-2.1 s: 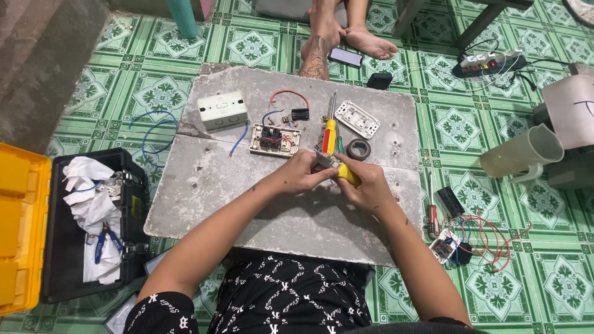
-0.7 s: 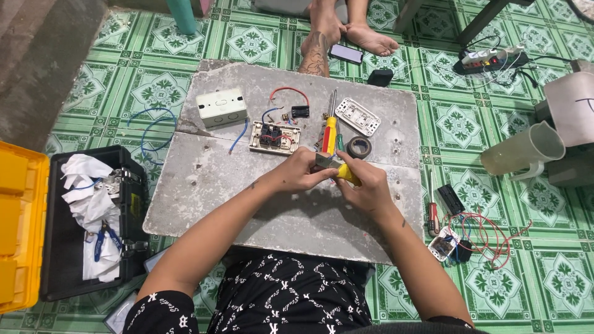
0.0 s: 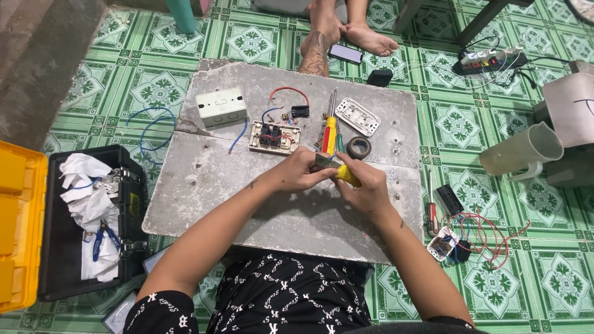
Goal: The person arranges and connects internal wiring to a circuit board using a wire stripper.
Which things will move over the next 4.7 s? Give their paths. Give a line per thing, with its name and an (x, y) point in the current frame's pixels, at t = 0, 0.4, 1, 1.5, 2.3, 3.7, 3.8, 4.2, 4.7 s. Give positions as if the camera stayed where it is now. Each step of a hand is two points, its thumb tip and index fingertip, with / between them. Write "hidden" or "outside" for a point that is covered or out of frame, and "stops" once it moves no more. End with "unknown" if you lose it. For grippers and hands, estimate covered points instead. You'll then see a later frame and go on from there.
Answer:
yellow utility knife: (341, 170) (340, 170) (341, 171) (341, 172) (349, 168) (355, 172) (356, 172) (362, 168) (401, 153)
left hand: (335, 170)/(317, 179) (336, 170)/(317, 178) (336, 170)/(315, 178) (337, 171)/(312, 179) (338, 169)/(310, 176) (336, 173)/(332, 181) (337, 174)/(333, 180) (339, 172)/(334, 182) (335, 179)/(334, 186)
right hand: (336, 178)/(338, 153) (334, 179)/(336, 152) (333, 178)/(337, 153) (332, 178)/(337, 153) (338, 172)/(344, 152) (344, 167)/(345, 165) (345, 166)/(345, 164) (348, 162)/(344, 165) (390, 139)/(389, 142)

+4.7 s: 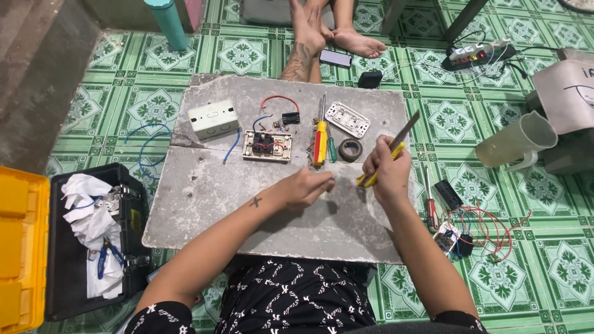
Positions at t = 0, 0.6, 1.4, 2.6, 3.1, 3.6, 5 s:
yellow utility knife: (392, 152) (346, 144) (323, 161) (325, 166) stops
left hand: (330, 182)/(330, 189) (303, 148)/(310, 165) (322, 167)/(309, 176) (322, 169)/(303, 182) (323, 169)/(305, 183) (321, 168)/(315, 179) (326, 169)/(302, 182)
right hand: (380, 139)/(379, 142) (344, 157)/(346, 145) (320, 172)/(320, 151) (322, 175)/(319, 155) stops

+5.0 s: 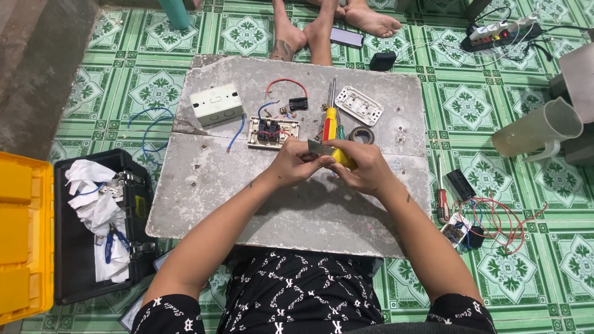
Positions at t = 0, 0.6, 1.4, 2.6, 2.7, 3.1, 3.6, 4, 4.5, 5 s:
yellow utility knife: (336, 154) (340, 150) (353, 154) (386, 137) (384, 135) (367, 140) (359, 147) (353, 154) (361, 149) (366, 147)
left hand: (334, 157)/(309, 171) (333, 152)/(304, 167) (338, 168)/(319, 172) (336, 162)/(315, 174) (333, 155)/(316, 169) (319, 141)/(318, 161) (321, 148)/(316, 170) (329, 158)/(315, 179) (334, 155)/(324, 176) (332, 155)/(339, 158)
right hand: (331, 165)/(329, 142) (332, 157)/(331, 139) (335, 154)/(337, 151) (370, 128)/(369, 130) (366, 129)/(366, 129) (353, 143)/(354, 140) (340, 151)/(340, 140) (333, 160)/(332, 154) (339, 154)/(339, 150) (343, 150)/(342, 146)

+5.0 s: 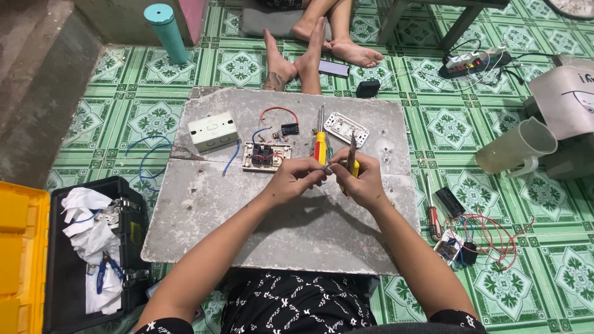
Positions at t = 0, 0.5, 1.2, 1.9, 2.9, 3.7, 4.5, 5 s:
short blue wire piece: (327, 167) (325, 169) (323, 169) (319, 165) (317, 177) (319, 174) (326, 164) (328, 171)
left hand: (322, 172)/(328, 174) (320, 173)/(323, 177) (319, 172)/(325, 172) (318, 167)/(325, 153) (316, 156)/(319, 157) (319, 159)/(323, 157) (324, 166)/(326, 161) (327, 176)/(328, 171)

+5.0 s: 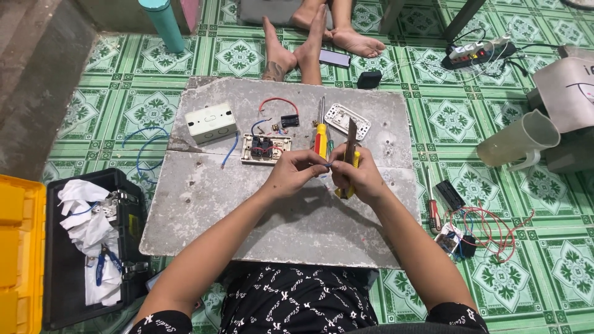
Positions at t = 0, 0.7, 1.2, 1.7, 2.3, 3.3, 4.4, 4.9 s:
left hand: (326, 170)/(327, 165) (325, 171)/(327, 164) (324, 174)/(327, 168) (326, 167)/(328, 155) (324, 157)/(324, 150) (322, 162)/(323, 157) stops

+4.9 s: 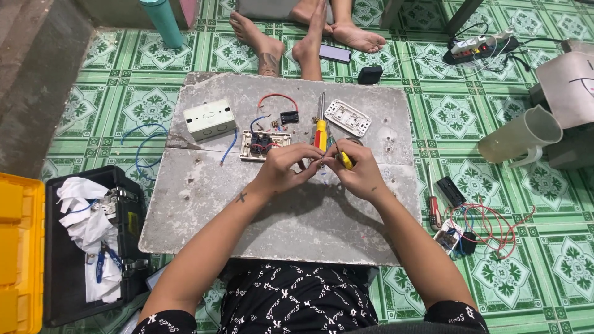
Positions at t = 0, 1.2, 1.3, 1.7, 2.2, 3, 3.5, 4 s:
left hand: (320, 159)/(321, 158) (322, 166)/(322, 162) (322, 166)/(322, 164) (321, 173)/(319, 172) (325, 179)/(324, 177) (324, 166)/(324, 148) (322, 165)/(324, 150) (324, 164)/(321, 152)

